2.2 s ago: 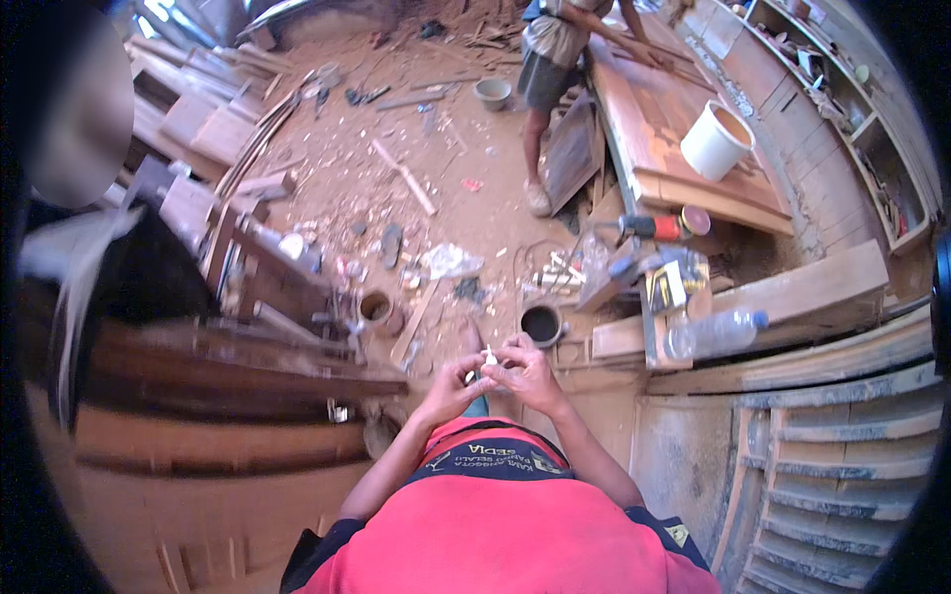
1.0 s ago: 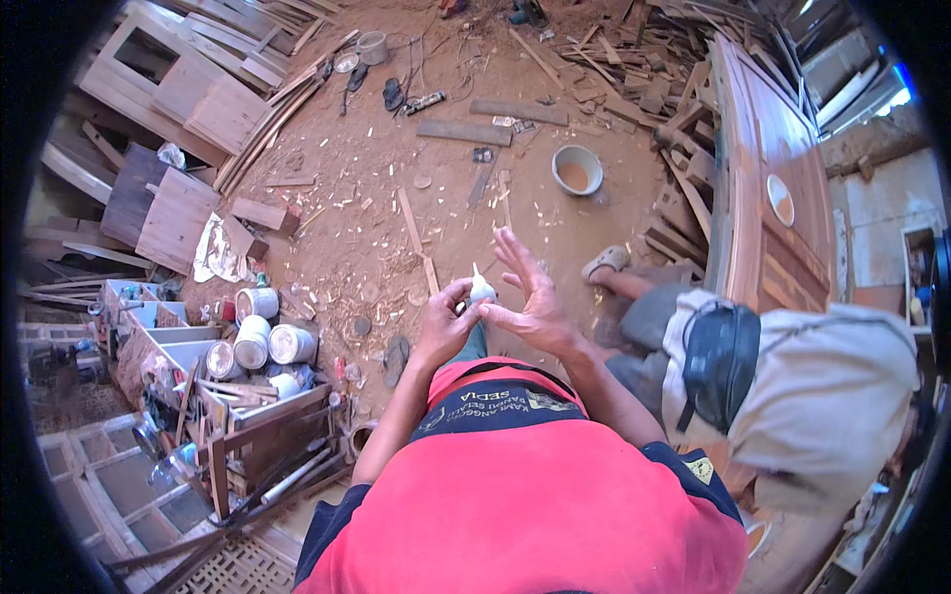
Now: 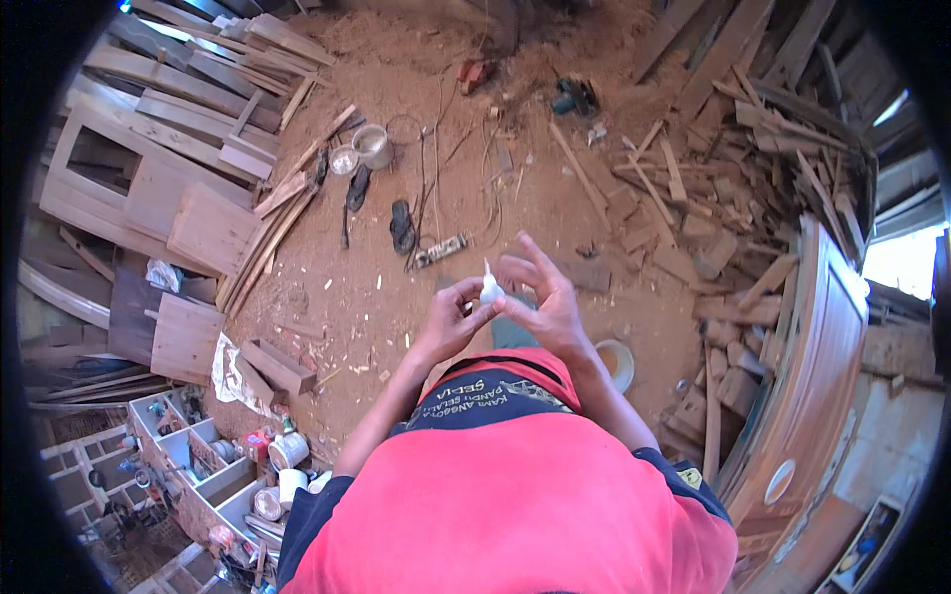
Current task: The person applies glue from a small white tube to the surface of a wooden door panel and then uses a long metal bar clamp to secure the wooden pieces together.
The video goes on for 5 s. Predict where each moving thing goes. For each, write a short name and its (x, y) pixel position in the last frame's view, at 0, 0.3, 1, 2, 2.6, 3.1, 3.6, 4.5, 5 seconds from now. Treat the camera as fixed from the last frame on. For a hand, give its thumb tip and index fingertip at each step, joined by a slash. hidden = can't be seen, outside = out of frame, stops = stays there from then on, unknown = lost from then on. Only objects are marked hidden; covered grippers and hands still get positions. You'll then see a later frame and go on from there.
small white glue bottle: (490, 290) (482, 127) outside outside outside outside outside outside (348, 63)
left hand: (499, 311)/(498, 295) (494, 144)/(492, 136) outside outside outside outside outside outside/(335, 1) (346, 61)/(348, 66)
right hand: (497, 303)/(521, 238) (490, 122)/(498, 98) outside outside outside outside outside outside (325, 125)/(324, 132)

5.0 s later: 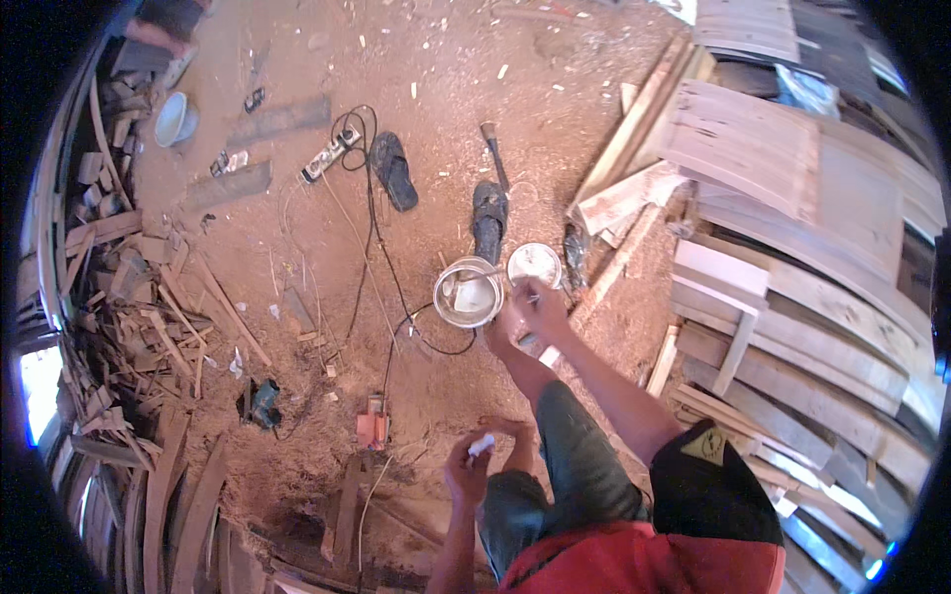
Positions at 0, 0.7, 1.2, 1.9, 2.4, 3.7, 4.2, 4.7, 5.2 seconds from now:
small white glue bottle: (481, 444) (500, 467) (483, 477) outside outside (461, 588) hidden hidden hidden
dark chisel with wooden handle: (495, 154) (495, 154) (526, 215) outside outside outside stops
left hand: (488, 449)/(482, 437) (509, 465)/(501, 457) (492, 477)/(485, 472) outside outside (460, 591)/(457, 586) (460, 593)/(455, 588) (460, 593)/(456, 589) (464, 583)/(462, 577)
right hand: (515, 299)/(514, 284) (504, 176)/(499, 172) (544, 186)/(537, 182) outside outside outside stops

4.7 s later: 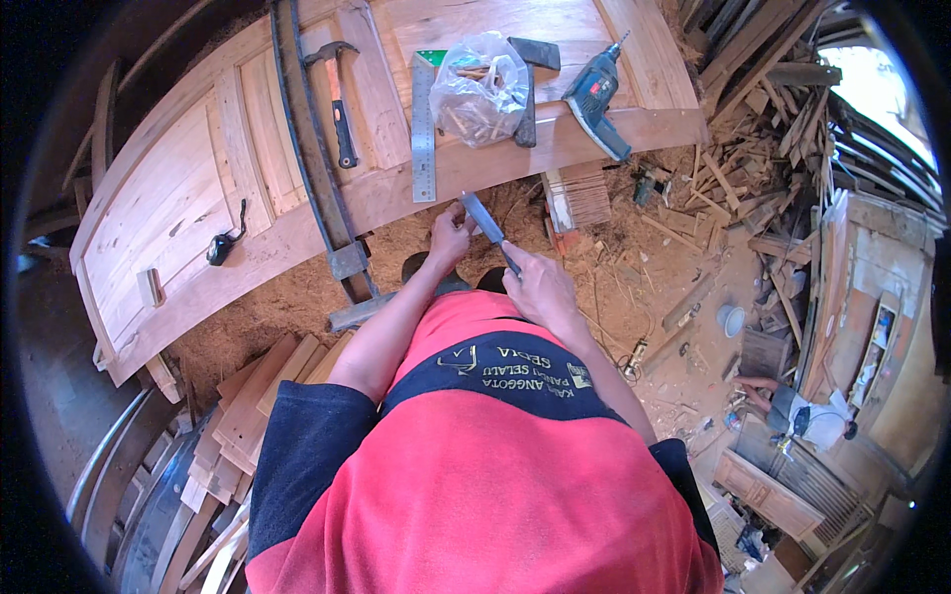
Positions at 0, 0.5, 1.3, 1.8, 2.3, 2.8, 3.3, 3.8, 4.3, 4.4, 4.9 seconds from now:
small white glue bottle: hidden hidden (432, 153) (465, 99) (466, 21) (429, 8) (384, 6) stops
dark chisel with wooden handle: (495, 238) (491, 232) (664, 101) stops
left hand: (472, 216)/(470, 203) (468, 224)/(464, 215) (446, 159)/(439, 143) (463, 104)/(453, 97) (411, 21)/(394, 13) (368, 31)/(364, 16) (361, 40)/(363, 29) (361, 38)/(363, 25) (361, 42)/(364, 26) (361, 41)/(364, 24) (361, 42)/(364, 19)
right hand: (510, 272)/(509, 246) (507, 268)/(511, 244) (650, 120)/(660, 126) (589, 69)/(595, 53) (475, 26)/(468, 19) (436, 8)/(430, 8) (389, 6)/(394, 5) (383, 6)/(389, 4) stops

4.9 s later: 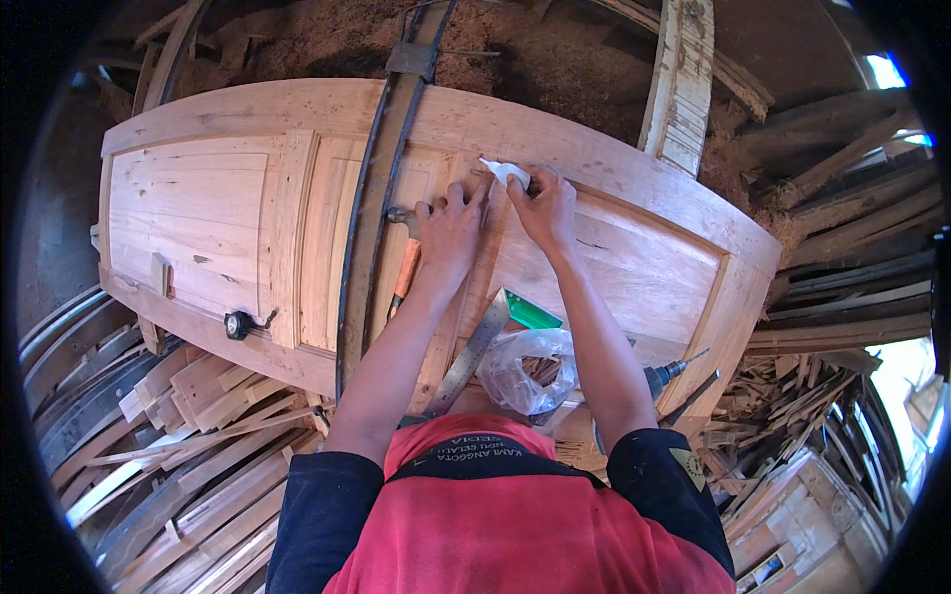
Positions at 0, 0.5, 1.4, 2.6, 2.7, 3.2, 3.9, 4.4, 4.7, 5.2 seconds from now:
small white glue bottle: (508, 174) (509, 175) (507, 182) (510, 192) (509, 192) (511, 192) (509, 195) (509, 196) (519, 189) (517, 184)
left hand: (463, 211)/(484, 176) (463, 209)/(484, 179) (471, 212)/(481, 195) (472, 210)/(480, 197) (472, 211)/(480, 197) (472, 212)/(481, 197) (472, 212)/(480, 196) (469, 214)/(480, 197) (474, 212)/(480, 196) (474, 197)/(482, 168)
right hand: (510, 180)/(520, 173) (512, 180)/(520, 173) (511, 188)/(519, 180) (514, 197)/(526, 191) (514, 197)/(525, 192) (514, 200)/(523, 194) (512, 201)/(520, 191) (512, 204)/(518, 195) (524, 198)/(528, 194) (524, 194)/(530, 188)

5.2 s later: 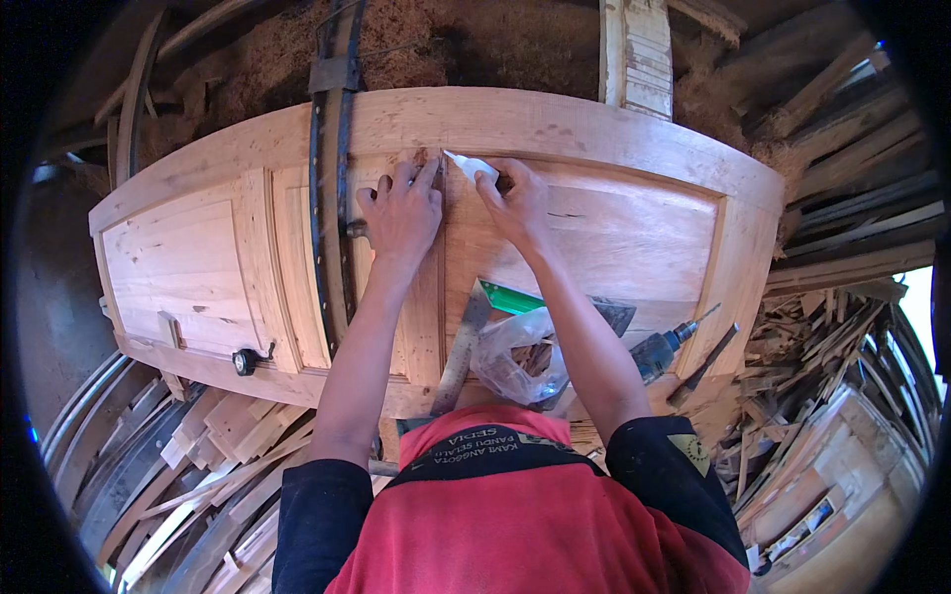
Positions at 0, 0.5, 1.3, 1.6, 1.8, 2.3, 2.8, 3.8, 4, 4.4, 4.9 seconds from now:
small white glue bottle: (473, 168) (472, 166) (471, 164) (474, 170) (472, 196) (468, 214) (484, 213) (505, 205) (517, 214) (512, 212) (499, 219)
claw hammer with orange and black handle: (357, 229) (357, 229) (357, 229) (357, 229) (357, 229) (357, 229) (357, 229) (357, 229) (380, 271) (427, 274) (412, 194)
left hand: (430, 191)/(432, 160) (429, 198)/(432, 159) (423, 193)/(431, 160) (409, 191)/(426, 159) (404, 184)/(428, 155) (435, 180)/(434, 157) (425, 231)/(436, 200) (386, 282)/(371, 260) (391, 280)/(372, 261) (423, 283)/(415, 266) (415, 202)/(403, 201)
right hand: (480, 177)/(488, 169) (477, 173)/(484, 167) (476, 171)/(484, 163) (479, 177)/(485, 171) (478, 203)/(485, 195) (476, 222)/(483, 212) (490, 220)/(493, 212) (513, 214)/(513, 206) (524, 222)/(523, 213) (520, 221)/(519, 211) (506, 229)/(506, 218)

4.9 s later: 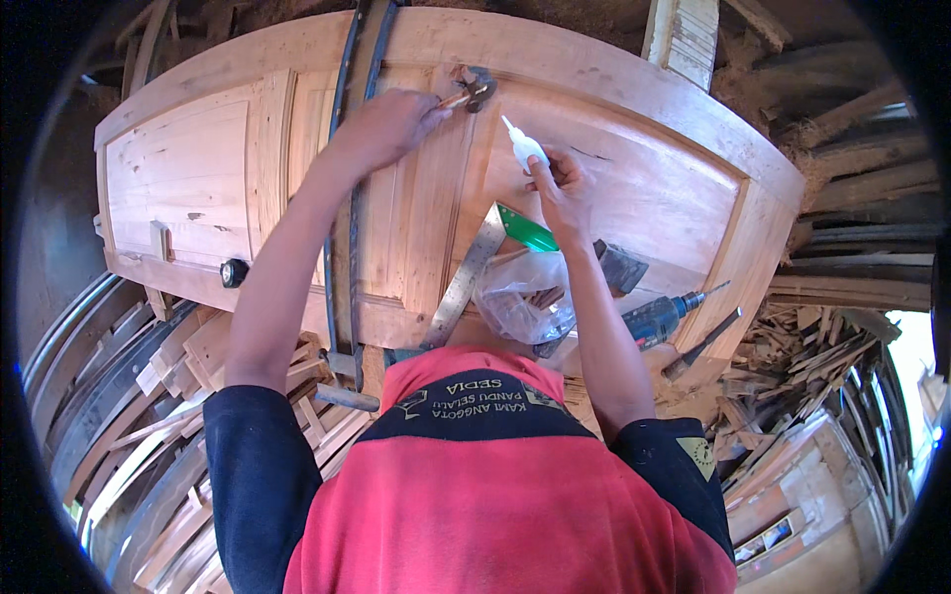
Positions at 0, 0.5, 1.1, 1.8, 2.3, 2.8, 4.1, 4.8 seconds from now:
small white glue bottle: (526, 148) (494, 166) (489, 142) (487, 133) (486, 137) (486, 145) (527, 154) (529, 155)
claw hammer with orange and black handle: (443, 107) (445, 92) (447, 77) (448, 73) (446, 73) (445, 74) (446, 76) (456, 76)
left hand: (446, 113)/(431, 113) (457, 92)/(432, 90) (472, 80)/(463, 67) (449, 77)/(455, 71) (449, 76)/(457, 71) (474, 75)/(456, 64) (462, 78)/(460, 65) (473, 77)/(459, 70)
right hand: (532, 159)/(533, 150) (497, 175)/(499, 166) (493, 150)/(496, 150) (491, 139)/(499, 140) (490, 142)/(499, 145) (491, 150)/(492, 155) (533, 163)/(535, 160) (533, 163)/(536, 160)

